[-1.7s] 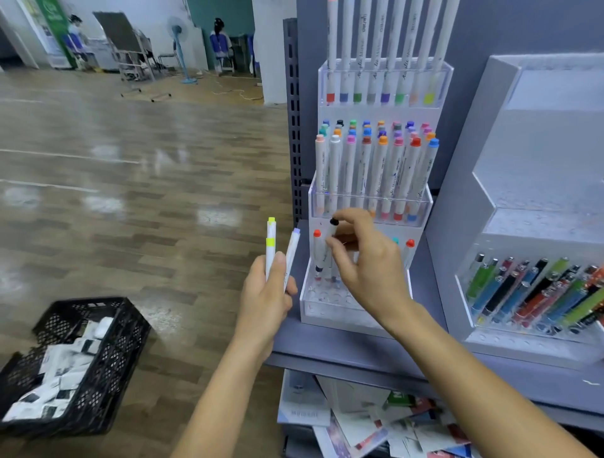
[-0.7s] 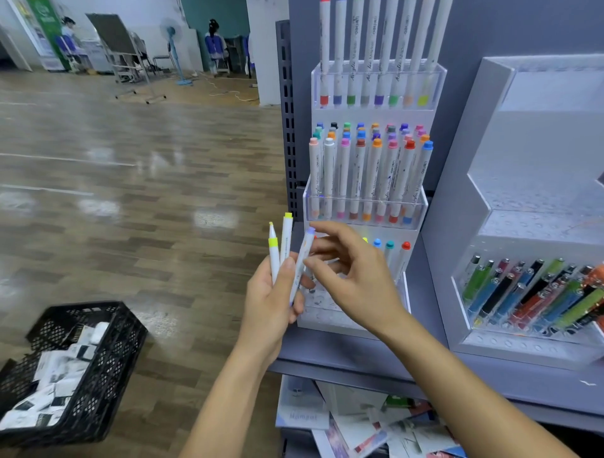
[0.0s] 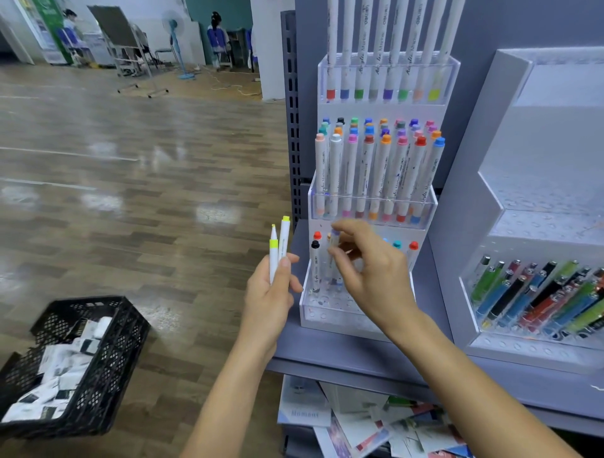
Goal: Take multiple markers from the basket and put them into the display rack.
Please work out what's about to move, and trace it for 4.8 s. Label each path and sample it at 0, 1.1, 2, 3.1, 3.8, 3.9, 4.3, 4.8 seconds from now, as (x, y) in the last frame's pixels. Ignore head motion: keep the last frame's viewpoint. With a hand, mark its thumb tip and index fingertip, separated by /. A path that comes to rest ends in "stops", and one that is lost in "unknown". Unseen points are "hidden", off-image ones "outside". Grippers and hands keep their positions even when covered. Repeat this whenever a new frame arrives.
lavender-capped white marker: (331, 257) (328, 269) stops
yellow-capped white marker: (283, 247) (369, 240) (341, 267) stops
yellow-capped white marker: (274, 263) (293, 260) (302, 258) (378, 246) (355, 268) stops
left hand: (283, 256)/(299, 256) (304, 254)/(320, 262) (302, 248)/(311, 243) (325, 295)/(322, 287) (325, 301)/(325, 292) (325, 301)/(324, 292) (324, 304)/(325, 293) (317, 291)/(321, 273)
right hand: (333, 246)/(333, 225) (378, 220)/(397, 206) (353, 246)/(345, 240) (388, 234)/(398, 214) (354, 255)/(361, 245) (355, 252)/(363, 245) (351, 260)/(358, 249) (440, 298)/(438, 277)

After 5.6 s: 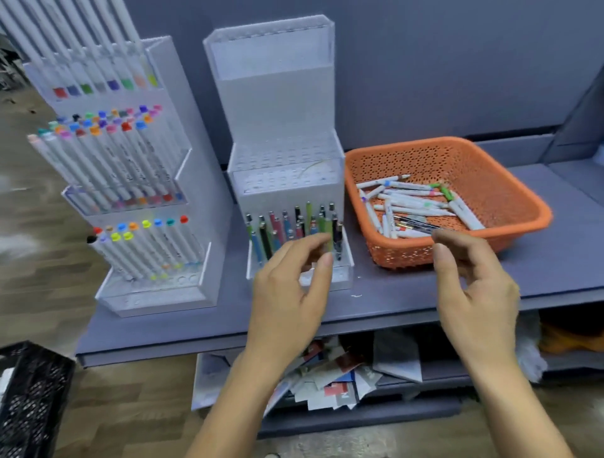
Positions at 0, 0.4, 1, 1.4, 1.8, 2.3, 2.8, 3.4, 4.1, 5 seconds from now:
white-capped marker: hidden hidden hidden hidden hidden (438, 144) (447, 137) (391, 191) (126, 226) (117, 257)
green-capped white marker: hidden hidden hidden hidden hidden (403, 141) (404, 132) (346, 167) (124, 253) (102, 236)
gray-capped white marker: hidden hidden hidden hidden hidden (419, 171) (414, 172) (333, 206) hidden (113, 266)
white-capped marker: hidden hidden hidden hidden hidden (393, 159) (396, 140) (319, 185) (96, 264) (67, 253)
left hand: (328, 254)/(333, 236) (415, 207)/(408, 192) (410, 192)/(406, 190) (408, 183)/(411, 184) (403, 176)/(408, 177) (418, 151)/(427, 172) (421, 143)/(448, 150) (352, 185)/(375, 213) (135, 265)/(148, 259) (93, 256)/(116, 241)
right hand: (438, 246)/(431, 231) (448, 204)/(445, 191) (427, 211)/(425, 208) (422, 216)/(425, 213) (418, 201)/(419, 202) (409, 171)/(409, 181) (410, 172)/(409, 199) (364, 182)/(358, 163) (181, 202)/(177, 181) (146, 245)/(144, 232)

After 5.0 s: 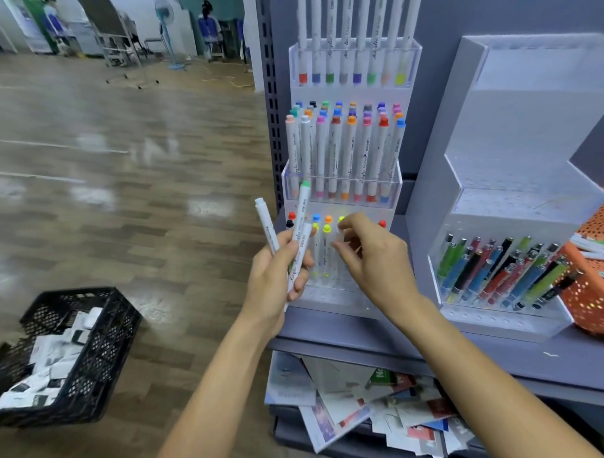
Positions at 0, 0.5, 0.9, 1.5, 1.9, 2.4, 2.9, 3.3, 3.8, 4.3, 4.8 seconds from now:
green-capped white marker: (299, 222) (350, 229) (374, 222) (352, 253) stops
gray-capped white marker: (301, 254) (331, 265) (314, 250) (316, 254) (350, 249) (377, 238) (364, 255) stops
white-capped marker: (270, 232) (315, 234) (310, 225) (309, 228) (343, 225) (319, 220) (321, 223) (362, 245) (390, 240) (375, 255) (376, 256)
left hand: (295, 241)/(312, 230) (338, 249)/(339, 243) (311, 244)/(325, 245) (309, 246)/(317, 259) (339, 250)/(351, 257) (316, 236)/(331, 237) (318, 239)/(333, 237) (360, 259)/(367, 257) (325, 275)/(323, 267) (325, 273)/(324, 268) (327, 256)/(338, 250)
right hand: (335, 241)/(342, 228) (354, 213)/(364, 187) (378, 209)/(393, 193) (359, 236)/(354, 224) (361, 234)/(365, 211) (388, 220)/(386, 200) (364, 239)/(365, 227) (377, 230)/(385, 199) (401, 222)/(409, 206) (374, 243)/(381, 230) (437, 262)/(432, 247)

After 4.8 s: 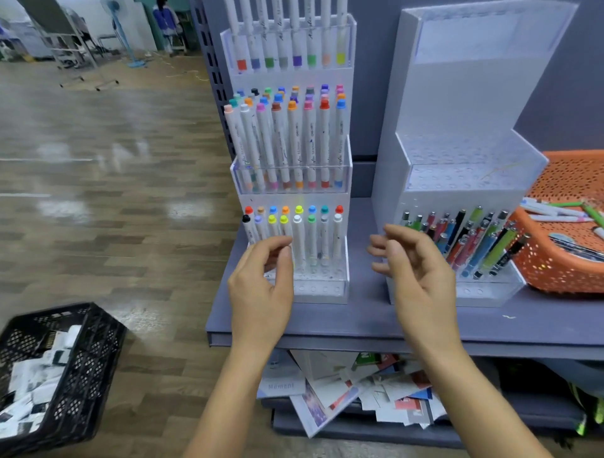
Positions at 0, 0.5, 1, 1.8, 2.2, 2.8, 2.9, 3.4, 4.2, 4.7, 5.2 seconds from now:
pale gray-capped white marker: hidden hidden hidden hidden hidden hidden hidden outside (442, 219) (309, 228) (251, 241)
peach-capped white marker: hidden hidden hidden hidden hidden hidden hidden outside (356, 249) (237, 270) (220, 284)
purple-capped white marker: hidden hidden hidden hidden hidden hidden hidden outside (349, 232) (224, 257) (208, 269)
blue-capped white marker: hidden hidden hidden hidden hidden hidden hidden outside (314, 213) (187, 248) (175, 262)
peach-capped white marker: hidden hidden hidden hidden hidden hidden hidden outside (335, 212) (208, 246) (194, 260)
left hand: (285, 247)/(294, 240) (427, 249)/(443, 245) outside (538, 237)/(516, 233) (554, 244)/(519, 227) (542, 216)/(540, 224) (559, 202)/(564, 217) outside (347, 228)/(363, 243) (218, 255)/(237, 259) (202, 269)/(220, 284)
right hand: (389, 242)/(383, 228) outside outside (601, 257)/(593, 249) outside (588, 217)/(591, 219) (582, 201)/(580, 211) outside (431, 229)/(464, 160) (309, 227)/(318, 180) (252, 238)/(242, 202)

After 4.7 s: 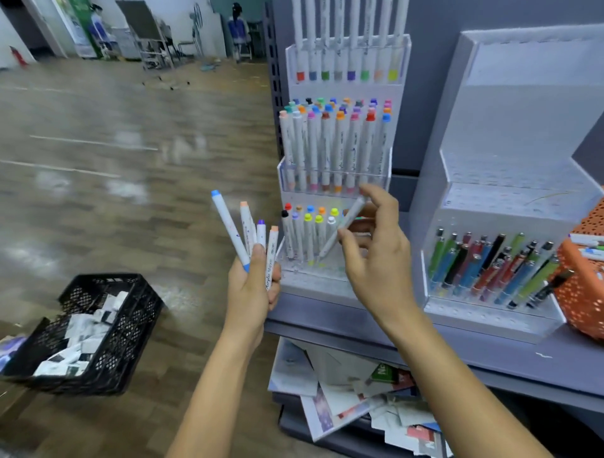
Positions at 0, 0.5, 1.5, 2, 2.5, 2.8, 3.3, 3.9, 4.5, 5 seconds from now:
pale gray-capped white marker: (342, 228) (281, 233) (277, 241) (276, 239) stops
peach-capped white marker: (271, 258) (246, 267) (255, 251) (264, 261) (290, 219) (285, 239) (284, 236) stops
purple-capped white marker: (261, 244) (237, 252) (248, 233) (260, 236) (262, 242) (261, 241) (270, 248) (298, 227) (291, 238) (291, 238)
white-capped marker: hidden hidden hidden hidden (261, 235) (260, 233) (277, 233) (271, 235) (288, 247) (309, 242)
blue-capped white marker: (231, 230) (219, 242) (233, 223) (244, 224) (242, 229) (238, 228) (253, 226) (255, 229) (264, 237) (274, 235)
peach-capped white marker: (249, 231) (235, 242) (247, 226) (260, 226) (254, 231) (252, 230) (270, 229) (263, 232) (277, 239) (285, 240)
left hand: (257, 241)/(273, 248) (241, 252)/(254, 268) (255, 236)/(267, 253) (267, 238)/(282, 257) (260, 239)/(275, 252) (257, 239)/(275, 252) (275, 241)/(291, 261) (270, 244)/(281, 259) (281, 253)/(296, 272) (289, 250)/(305, 271)
right hand: (342, 227)/(357, 184) (288, 231)/(285, 197) (281, 224)/(279, 221) (277, 241)/(274, 219) (306, 208)/(304, 194) (292, 225)/(299, 223) (285, 243)/(279, 223) (316, 215)/(313, 205) (306, 221)/(300, 207) (327, 224)/(322, 206)

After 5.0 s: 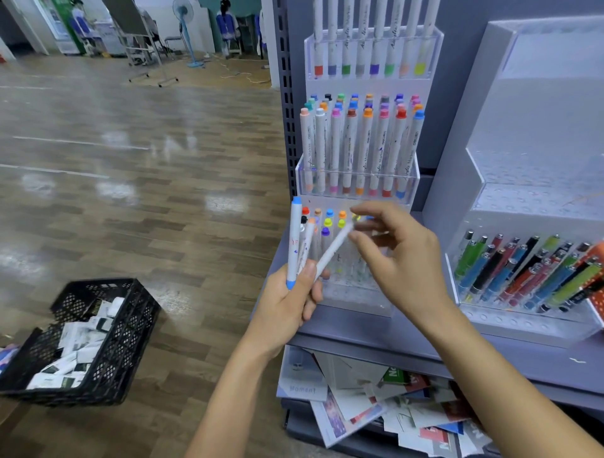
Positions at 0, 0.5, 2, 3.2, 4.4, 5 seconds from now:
blue-capped white marker: (293, 243) (262, 226) (342, 249) hidden (351, 257) (351, 257)
peach-capped white marker: (306, 247) (283, 227) hidden (348, 258) (364, 259) (369, 260)
left hand: (311, 259)/(327, 280) (292, 243)/(327, 256) (337, 279)/(325, 294) (341, 271)/(348, 273) (318, 282)/(322, 272) (320, 273)/(324, 264)
right hand: (353, 231)/(348, 212) (355, 232)/(333, 217) (354, 229)/(369, 210) (357, 240)/(358, 216) (364, 245)/(367, 238) (418, 266)/(415, 241)

